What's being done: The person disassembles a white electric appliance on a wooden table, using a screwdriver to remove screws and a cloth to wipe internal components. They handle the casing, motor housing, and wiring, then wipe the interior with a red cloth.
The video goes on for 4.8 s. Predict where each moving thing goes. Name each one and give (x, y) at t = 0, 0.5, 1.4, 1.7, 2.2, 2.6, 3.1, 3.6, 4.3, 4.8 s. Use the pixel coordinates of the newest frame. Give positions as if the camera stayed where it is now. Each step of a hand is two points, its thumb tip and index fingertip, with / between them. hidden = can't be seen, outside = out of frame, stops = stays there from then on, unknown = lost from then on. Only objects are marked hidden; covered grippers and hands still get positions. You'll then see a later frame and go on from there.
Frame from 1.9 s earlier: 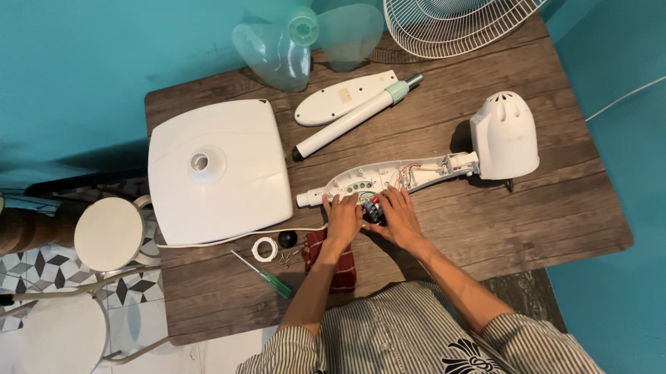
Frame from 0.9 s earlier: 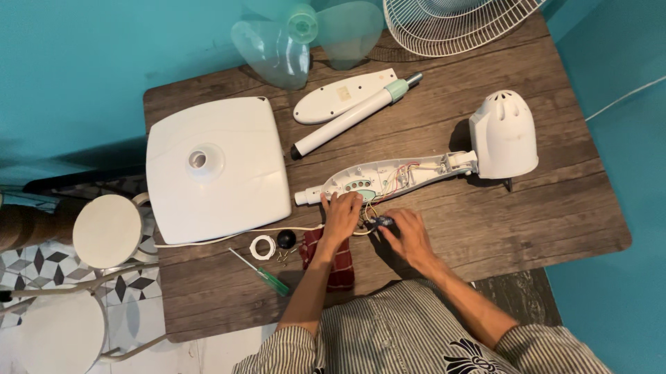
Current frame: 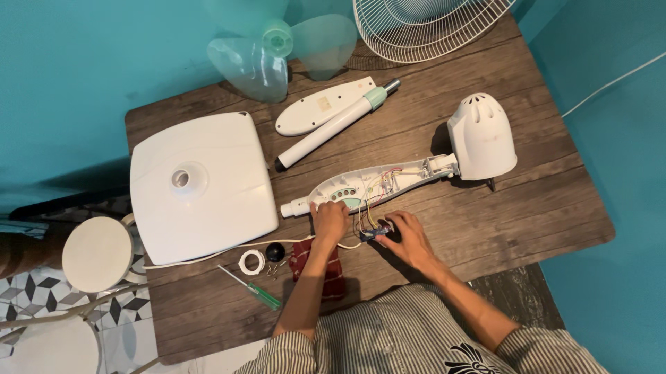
blue switch module with coloured wires: (377, 232) (374, 233) (374, 233) (376, 232) (378, 215) (389, 235) (374, 231) (380, 237) stops
left hand: (346, 210)/(343, 210) (346, 209)/(343, 209) (389, 191)/(370, 192) (381, 194)/(373, 196) (384, 178)/(383, 182) (403, 209)/(401, 210) (416, 226)/(411, 223) (387, 203)/(371, 188) (370, 212)/(356, 167) (371, 209)/(354, 168)
right hand: (380, 239)/(389, 217) (408, 192)/(413, 154) (408, 193)/(416, 157) (408, 192)/(416, 157) (407, 192)/(416, 155) (419, 186)/(413, 161) (420, 183)/(418, 174) (421, 184)/(420, 175) (415, 183)/(416, 175) (415, 179)/(413, 171)

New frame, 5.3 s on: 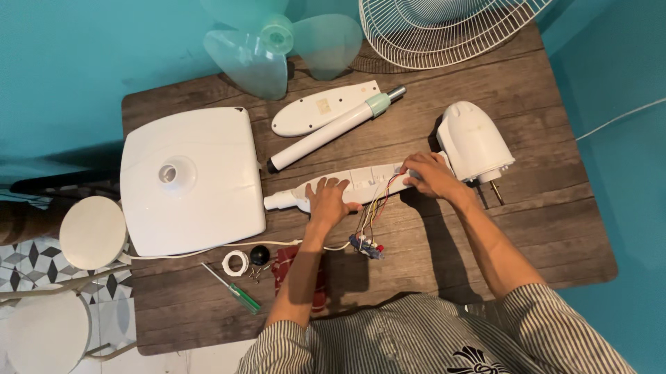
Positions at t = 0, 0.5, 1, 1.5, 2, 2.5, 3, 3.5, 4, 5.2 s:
red checked cloth: (298, 276) (298, 276) (298, 276) (298, 276) (307, 275) (310, 277) (308, 278) (317, 241) (377, 220) (444, 175)
left hand: (362, 209)/(347, 182) (360, 207)/(345, 182) (355, 205)/(343, 185) (333, 246)/(322, 232) (298, 278)/(276, 268) (307, 287)/(288, 282) (302, 285)/(302, 270) (321, 255)/(304, 237) (376, 249)/(362, 216) (391, 201)/(371, 161)
right hand: (405, 183)/(403, 173) (405, 182)/(402, 170) (407, 194)/(405, 169) (395, 239)/(392, 227) (334, 289)/(330, 261) (324, 280)/(332, 250) (326, 282)/(329, 258) (332, 270)/(339, 241) (376, 250)/(400, 209) (441, 202)/(461, 166)

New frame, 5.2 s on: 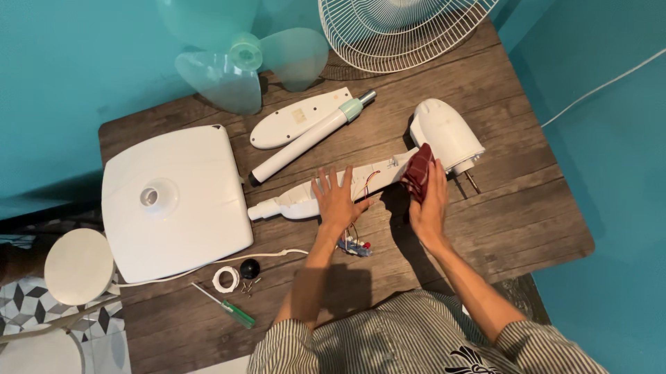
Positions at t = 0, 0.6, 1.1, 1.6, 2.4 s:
red checked cloth: (417, 172) (412, 175) (396, 187) (402, 181) (400, 182)
left hand: (372, 202)/(348, 165) (361, 201)/(348, 173) (359, 201)/(348, 172) stops
right hand: (418, 199)/(432, 163) (395, 190)/(410, 156) (383, 210)/(397, 172) (385, 199)/(403, 162) (383, 197)/(402, 163)

